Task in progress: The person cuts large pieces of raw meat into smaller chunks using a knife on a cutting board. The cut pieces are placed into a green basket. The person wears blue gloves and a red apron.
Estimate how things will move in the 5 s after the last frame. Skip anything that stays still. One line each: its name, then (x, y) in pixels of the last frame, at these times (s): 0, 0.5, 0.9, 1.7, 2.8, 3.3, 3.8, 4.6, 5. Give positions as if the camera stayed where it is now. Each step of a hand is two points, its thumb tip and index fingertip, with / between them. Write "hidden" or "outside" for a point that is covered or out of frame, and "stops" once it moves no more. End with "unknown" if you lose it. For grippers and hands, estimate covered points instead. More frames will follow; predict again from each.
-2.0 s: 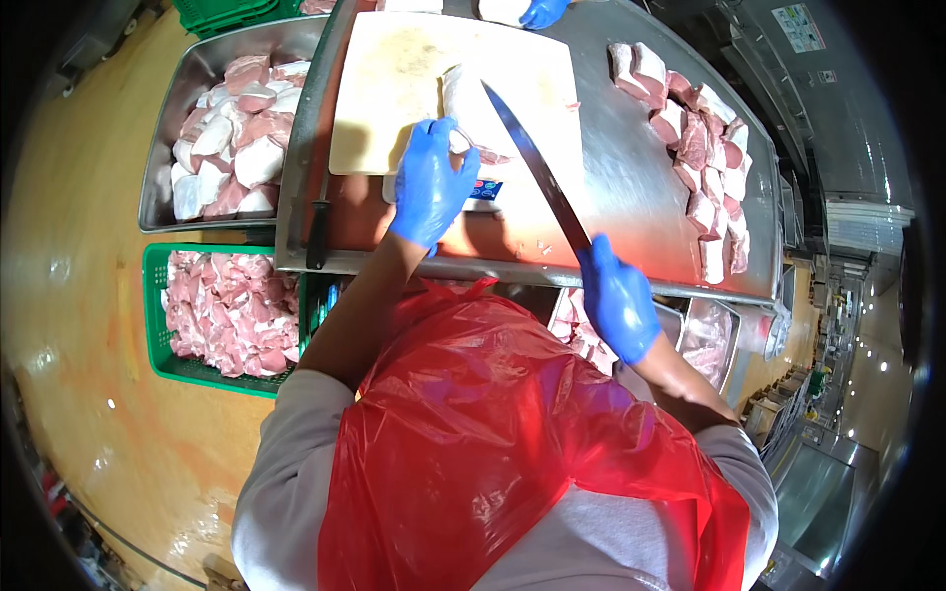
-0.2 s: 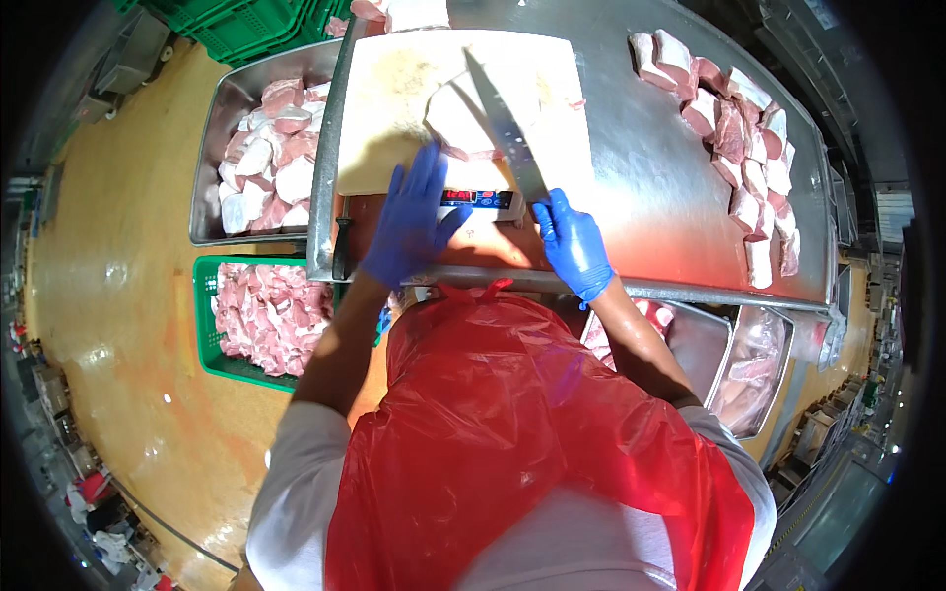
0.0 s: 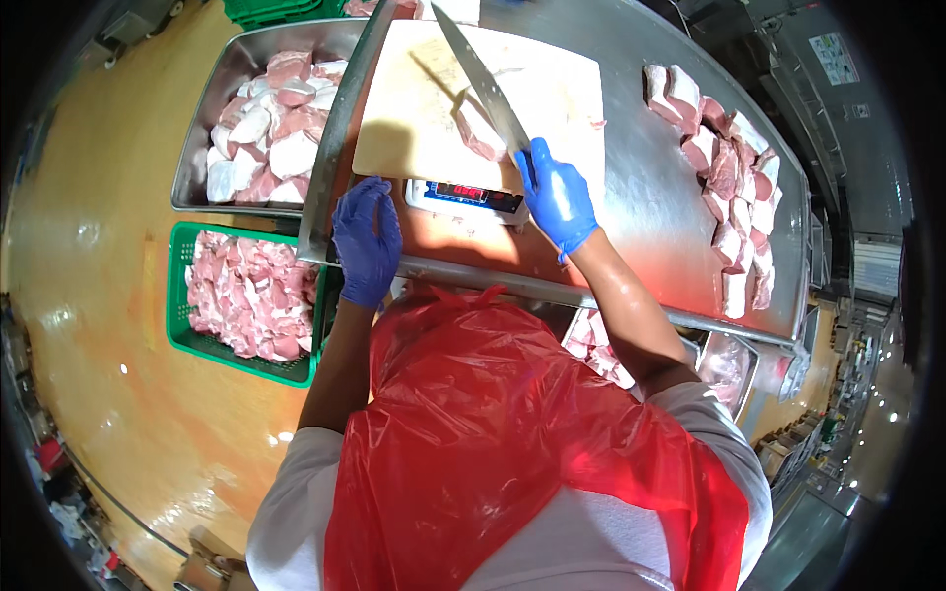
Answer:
long butcher knife: (488, 92) (567, 224) (480, 113) (629, 189) (645, 191) (695, 305) (686, 355) (695, 342) (702, 314)
long pink pork piece with fat: (723, 167) (723, 167) (723, 167) (723, 167) (723, 167) (723, 167) (732, 172) (692, 143) (717, 195)
left hand: (387, 200)/(386, 188) (424, 172)/(416, 158) (470, 151)/(460, 147) (248, 208)/(221, 190) (377, 10)/outside (680, 196)/(689, 186) (704, 196)/(714, 169) (680, 138)/(681, 128) (683, 183)/(680, 187)
right hand: (518, 163)/(532, 158) (616, 277)/(625, 272) (518, 189)/(524, 175) (612, 247)/(615, 245) (627, 229)/(620, 233) (663, 327)/(661, 323) (666, 365)/(658, 366) (675, 355)/(669, 359) (681, 334)/(674, 332)

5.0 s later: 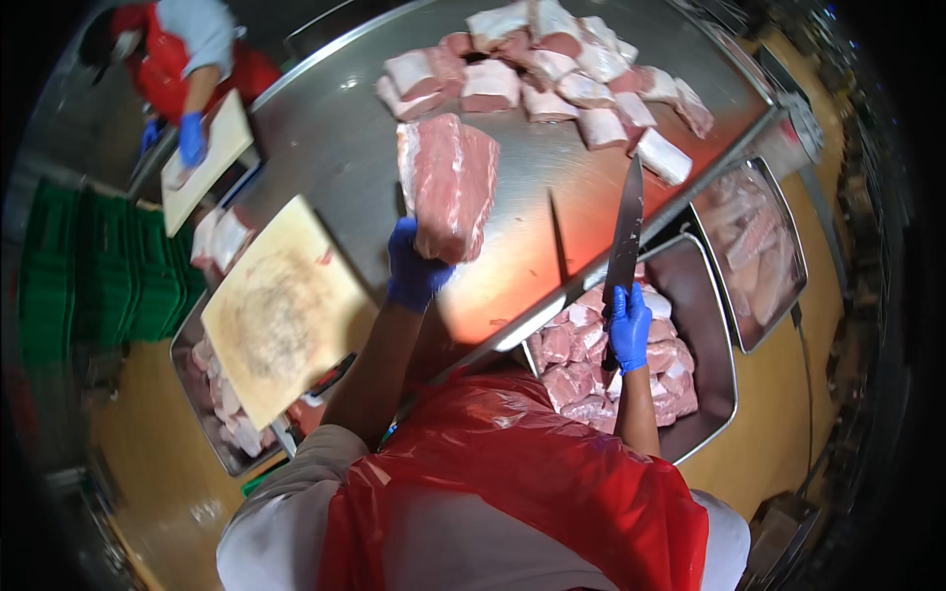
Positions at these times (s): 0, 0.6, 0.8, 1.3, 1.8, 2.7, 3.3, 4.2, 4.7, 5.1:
long butcher knife: (625, 244) (461, 262) (411, 279) (240, 321) (377, 329) (383, 318) (291, 340) (329, 282) (264, 335) (371, 303)
long pink pork piece with fat: (448, 185) (267, 318) (256, 342) (266, 332) (262, 344) (270, 331) (270, 331) (287, 307) (266, 334) (267, 328)
left hand: (421, 211)/(435, 205) (303, 344)/(260, 320) (286, 374)/(259, 359) (298, 355)/(271, 350) (301, 363)/(268, 361) (269, 366)/(256, 375) (266, 381)/(255, 381) (306, 323)/(270, 275) (288, 367)/(269, 361) (289, 405)/(285, 405)
right hand: (617, 289)/(614, 288) (476, 321)/(482, 321) (439, 345)/(447, 342) (292, 346)/(297, 331) (444, 351)/(438, 339) (444, 327)/(439, 313) (339, 356)/(333, 341) (370, 338)/(377, 330) (320, 350)/(321, 340) (402, 302)/(396, 292)

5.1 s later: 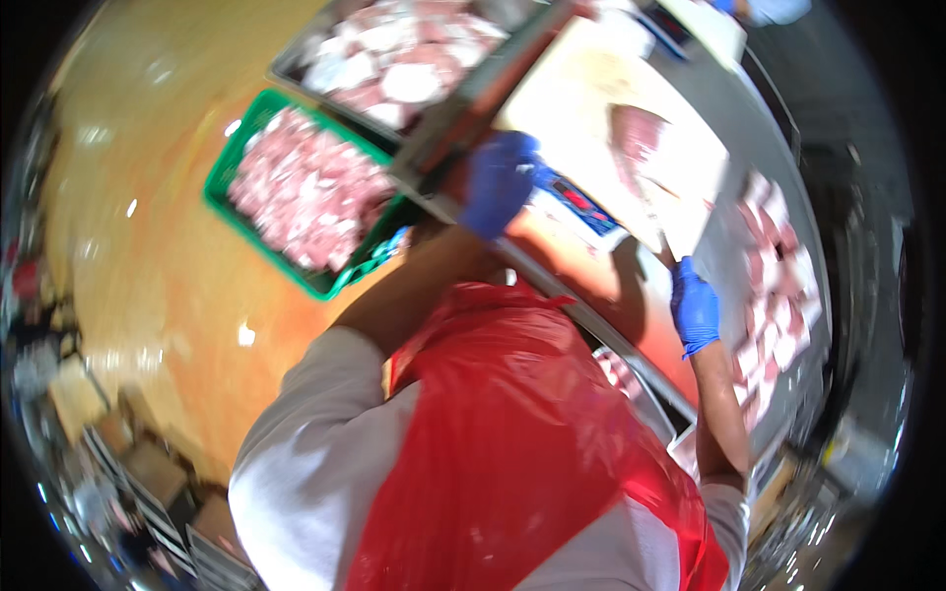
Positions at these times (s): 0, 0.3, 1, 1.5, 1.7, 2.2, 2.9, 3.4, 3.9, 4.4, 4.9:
long butcher knife: (661, 236) (663, 208) (601, 127) (746, 281) (762, 257) (707, 266) (603, 120) (608, 150) (696, 251) (739, 211) (688, 200)
long pink pork piece with fat: (650, 151) (650, 151) (650, 151) (650, 151) (650, 151) (650, 139) (634, 127) (634, 127) (634, 127) (627, 127) (657, 146)
small pork trimming: hidden hidden hidden hidden hidden hidden hidden (567, 145) (337, 187) hidden hidden
left hand: (536, 162)/(529, 155) (609, 168)/(606, 143) (597, 162)/(598, 156) (375, 82)/(354, 64) (659, 141)/(667, 115) (617, 145)/(637, 134) (588, 141)/(585, 134) (545, 145)/(543, 140) (311, 173)/(309, 178) (656, 148)/(629, 94) (594, 156)/(590, 135)
right hand: (678, 274)/(682, 265) (680, 281)/(689, 280) (629, 194)/(632, 177) (709, 313)/(706, 309) (722, 286)/(717, 281) (675, 318)/(675, 319) (628, 191)/(633, 178) (640, 239)/(648, 213) (689, 304)/(689, 295) (710, 234)/(707, 225) (664, 253)/(669, 240)

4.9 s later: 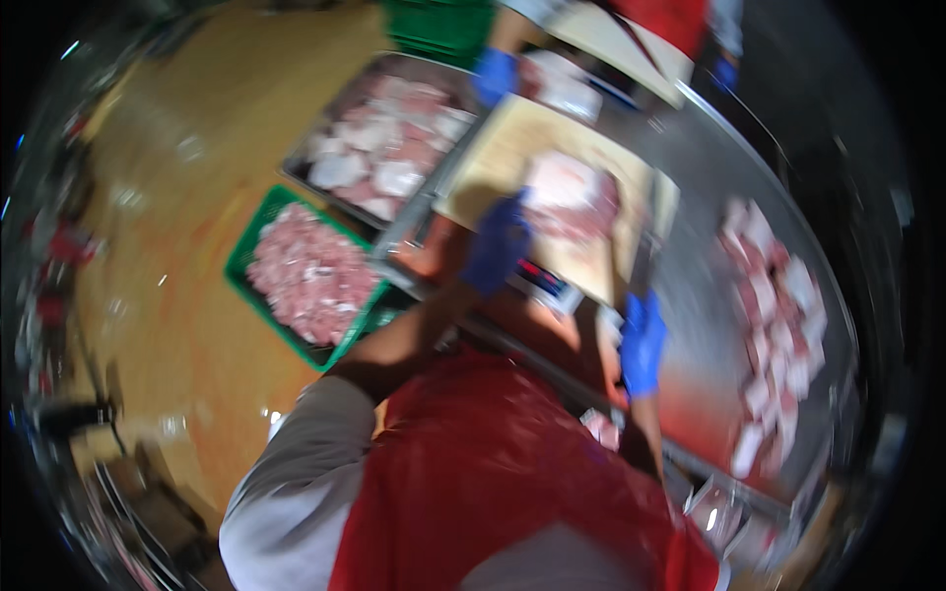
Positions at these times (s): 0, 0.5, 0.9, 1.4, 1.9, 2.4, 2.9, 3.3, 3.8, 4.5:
long butcher knife: (645, 251) (550, 152) (600, 300) (562, 182) (615, 306) (547, 194) (666, 325) (624, 205) (585, 172) (607, 231)
left hand: (537, 225)/(533, 206) (545, 223)/(541, 224) (516, 211)/(514, 210) (553, 232)/(543, 231) (517, 224)/(510, 219) (548, 240)/(538, 231) (342, 272)/(335, 257) (505, 185)/(516, 160) (471, 235)/(479, 226) (560, 200)/(556, 188)
right hand: (624, 308)/(632, 295) (565, 211)/(574, 203) (618, 360)/(628, 352) (581, 245)/(593, 244) (642, 358)/(648, 346) (572, 249)/(579, 238) (656, 377)/(668, 364) (602, 241)/(609, 238) (574, 223)/(585, 224) (594, 315)/(613, 289)

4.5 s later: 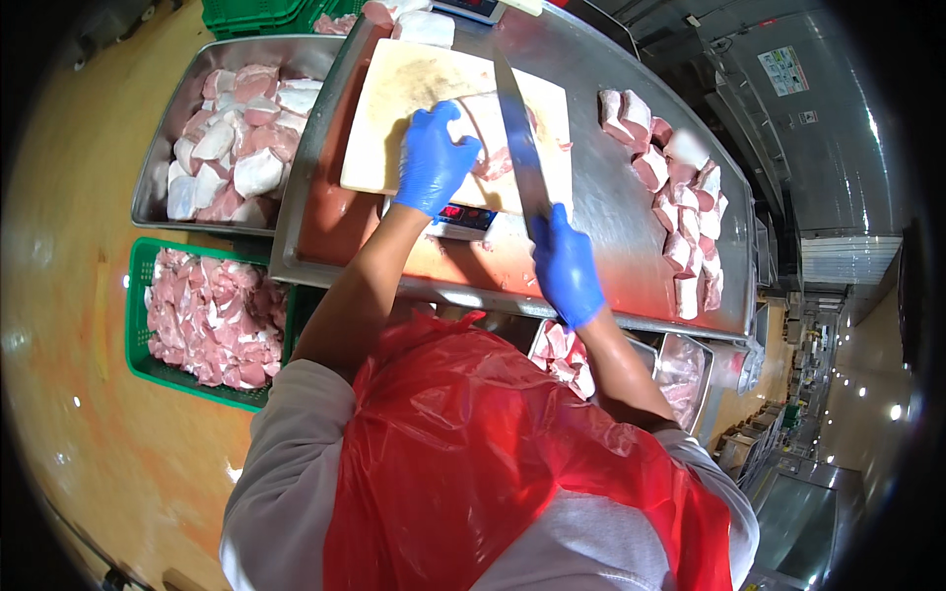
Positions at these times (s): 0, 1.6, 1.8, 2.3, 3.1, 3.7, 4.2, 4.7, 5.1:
long butcher knife: (523, 152) (597, 208) (594, 212) (475, 158) (475, 166) (595, 184) (595, 177) (423, 102) (505, 211)
long pink pork piece with fat: (488, 133) (493, 145) (474, 151) (456, 149) (456, 149) (456, 149) (489, 138) (496, 143) (484, 151)
left hand: (460, 134)/(453, 123) (488, 170)/(512, 135) (452, 175)/(479, 174) (435, 180)/(430, 163) (422, 201)/(406, 176) (248, 285)/(238, 281) (466, 140)/(480, 98) (497, 124)/(523, 116) (499, 130)/(527, 120)
right hand: (538, 236)/(549, 205) (581, 260)/(580, 262) (581, 267)/(581, 268) (505, 230)/(511, 223) (528, 240)/(525, 223) (583, 244)/(585, 237) (580, 241)/(582, 238) (464, 171)/(464, 156) (550, 271)/(553, 253)

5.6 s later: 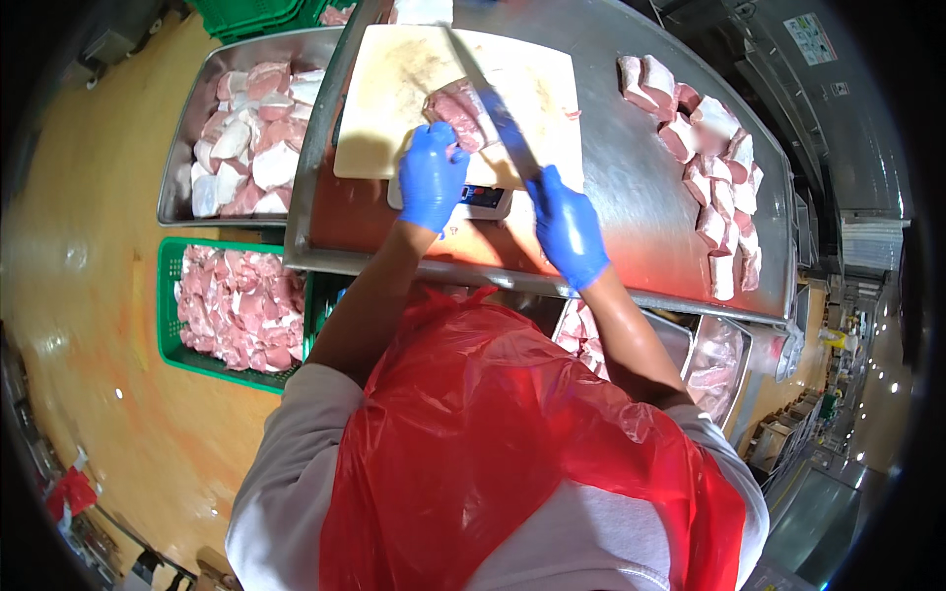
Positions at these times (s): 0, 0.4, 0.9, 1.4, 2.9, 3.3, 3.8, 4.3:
long butcher knife: (500, 115) (484, 166) (625, 133) (635, 153) (661, 293) (670, 302) (675, 304) (675, 243)
short pork loin chunk with fat: (658, 84) (658, 84) (658, 84) (658, 84) (658, 84) (664, 82) (646, 86) (537, 75)
left hand: (454, 148)/(448, 147) (402, 162)/(396, 166) (233, 214)/(219, 191) (496, 40)/(492, 12) (650, 171)/(668, 161) (661, 118)/(654, 89) (649, 99)/(636, 75) (539, 106)/(511, 49)
right hand: (535, 194)/(540, 180) (546, 219)/(545, 202) (610, 186)/(607, 184) (614, 207)/(610, 204) (635, 324)/(632, 322) (647, 324)/(642, 325) (656, 327)/(651, 328) (660, 277)/(656, 279)

